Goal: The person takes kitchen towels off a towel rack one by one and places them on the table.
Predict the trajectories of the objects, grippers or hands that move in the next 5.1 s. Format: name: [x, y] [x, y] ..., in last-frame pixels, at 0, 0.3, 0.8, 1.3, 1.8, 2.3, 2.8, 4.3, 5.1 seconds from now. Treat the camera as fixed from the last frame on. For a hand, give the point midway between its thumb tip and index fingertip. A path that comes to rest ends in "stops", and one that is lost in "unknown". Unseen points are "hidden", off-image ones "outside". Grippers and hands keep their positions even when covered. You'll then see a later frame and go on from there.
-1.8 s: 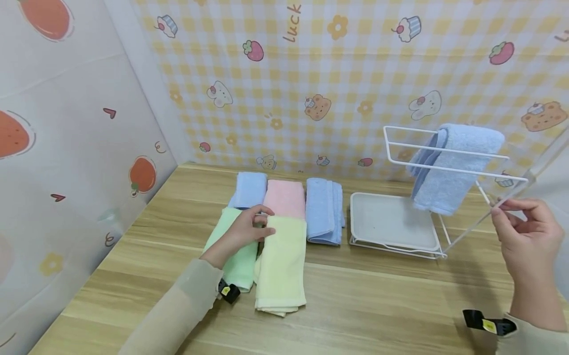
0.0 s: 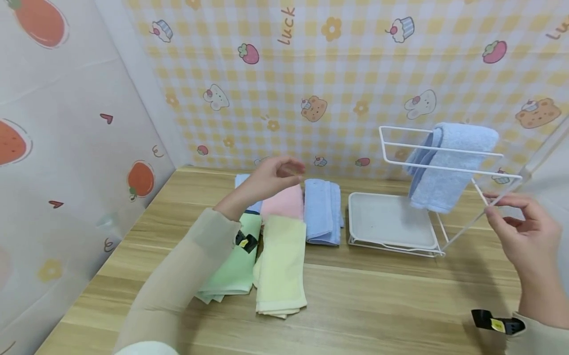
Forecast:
left hand: [302, 173] [329, 149] [380, 118] [427, 117] [456, 128] [457, 133] [442, 140] [443, 122] [444, 115]
right hand: [492, 205] [484, 207] [480, 206] [480, 209] stops

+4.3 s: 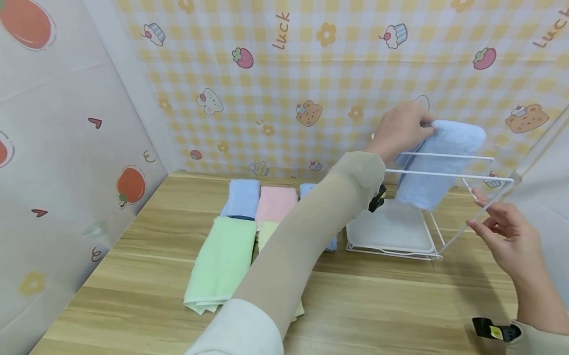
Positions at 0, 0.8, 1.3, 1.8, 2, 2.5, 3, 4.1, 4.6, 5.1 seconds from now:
fluffy light blue towel: [439, 164] [443, 159] [430, 152] [408, 142] [404, 134] [387, 109] [369, 98] [317, 143] [306, 190] [322, 236]
left hand: [437, 127] [438, 120] [418, 115] [387, 108] [379, 106] [344, 88] [318, 86] [265, 125] [268, 158] [291, 198]

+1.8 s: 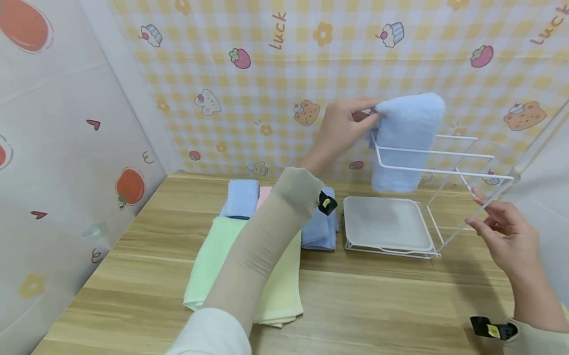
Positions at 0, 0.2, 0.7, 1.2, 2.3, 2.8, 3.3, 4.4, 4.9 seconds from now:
fluffy light blue towel: [405, 141] [401, 133] [384, 108] [366, 97] [314, 143] [303, 190] [319, 236] [325, 269] [323, 270]
left hand: [384, 108] [375, 105] [341, 88] [314, 86] [262, 126] [266, 158] [288, 198] [302, 230] [297, 231]

